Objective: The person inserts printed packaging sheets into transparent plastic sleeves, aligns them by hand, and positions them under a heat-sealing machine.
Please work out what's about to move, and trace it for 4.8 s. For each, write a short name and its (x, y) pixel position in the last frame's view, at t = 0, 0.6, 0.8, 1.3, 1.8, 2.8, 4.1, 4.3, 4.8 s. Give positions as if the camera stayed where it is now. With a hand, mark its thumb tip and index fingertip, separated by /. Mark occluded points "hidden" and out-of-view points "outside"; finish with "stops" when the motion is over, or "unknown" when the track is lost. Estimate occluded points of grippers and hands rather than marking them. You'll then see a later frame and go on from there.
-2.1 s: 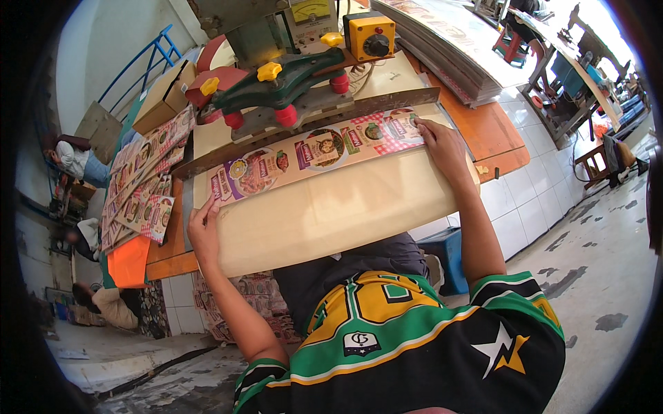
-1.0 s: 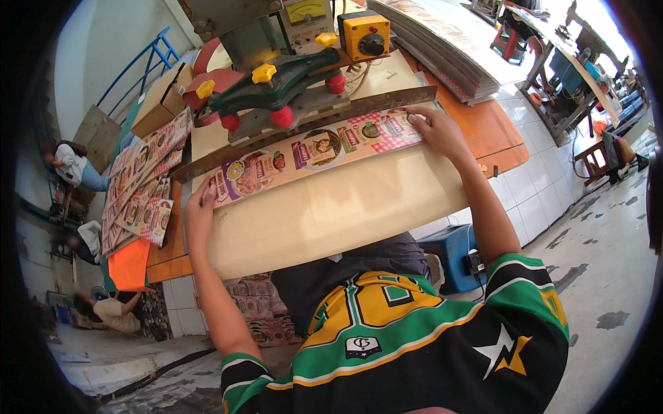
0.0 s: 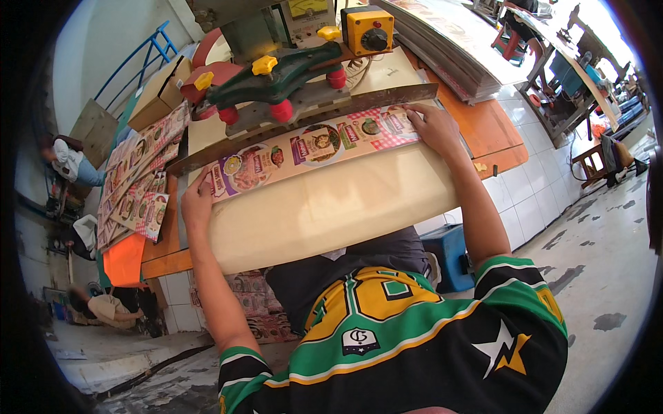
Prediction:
left hand: (205, 182)/(205, 168) (205, 181)/(206, 167) (206, 182)/(204, 167) (205, 180)/(202, 170) (206, 183)/(204, 173) (205, 183)/(203, 172) (204, 179)/(195, 167) (199, 179)/(187, 168) (179, 187)/(162, 176)
right hand: (410, 113)/(409, 109) (410, 113)/(409, 110) (410, 114)/(408, 108) (412, 112)/(411, 104) (414, 112)/(412, 105) (416, 113)/(412, 105) (424, 103)/(423, 99) (423, 107)/(415, 116) (434, 102)/(424, 114)

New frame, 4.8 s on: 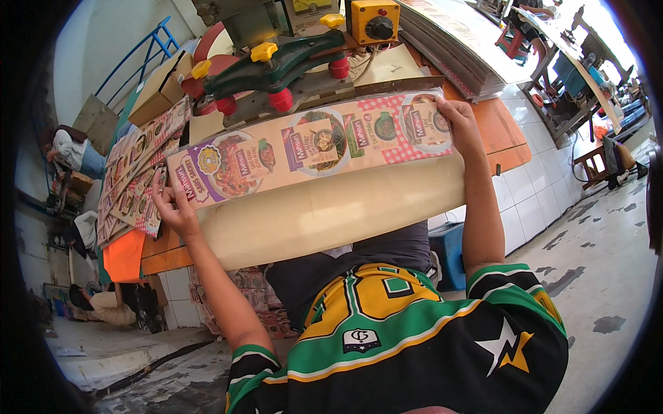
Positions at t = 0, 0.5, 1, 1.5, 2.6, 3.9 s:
left hand: (178, 183)/(161, 172) (170, 187)/(152, 179) (168, 186)/(148, 181) (169, 185)/(152, 179) (175, 184)/(159, 174) (174, 184)/(160, 176)
right hand: (438, 99)/(427, 111) (452, 99)/(434, 97) (449, 101)/(433, 99) (445, 102)/(430, 100) (439, 92)/(433, 106) (440, 93)/(433, 105)

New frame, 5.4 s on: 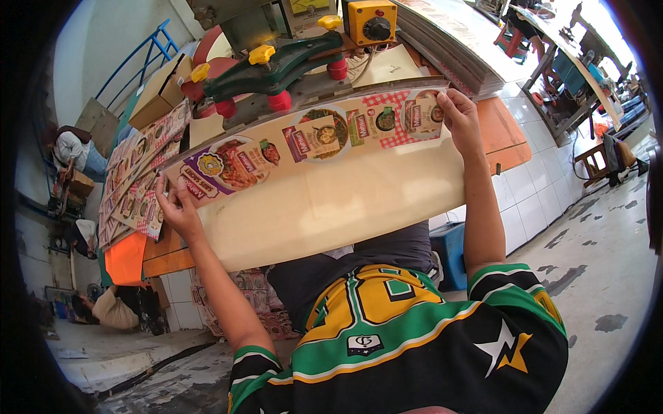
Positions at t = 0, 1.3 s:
printed packaging sheet in clear plastic sleeve: (307, 138) (312, 151)
left hand: (181, 182)/(167, 174) (170, 195)/(183, 201)
right hand: (441, 94)/(433, 97) (450, 98)/(450, 110)

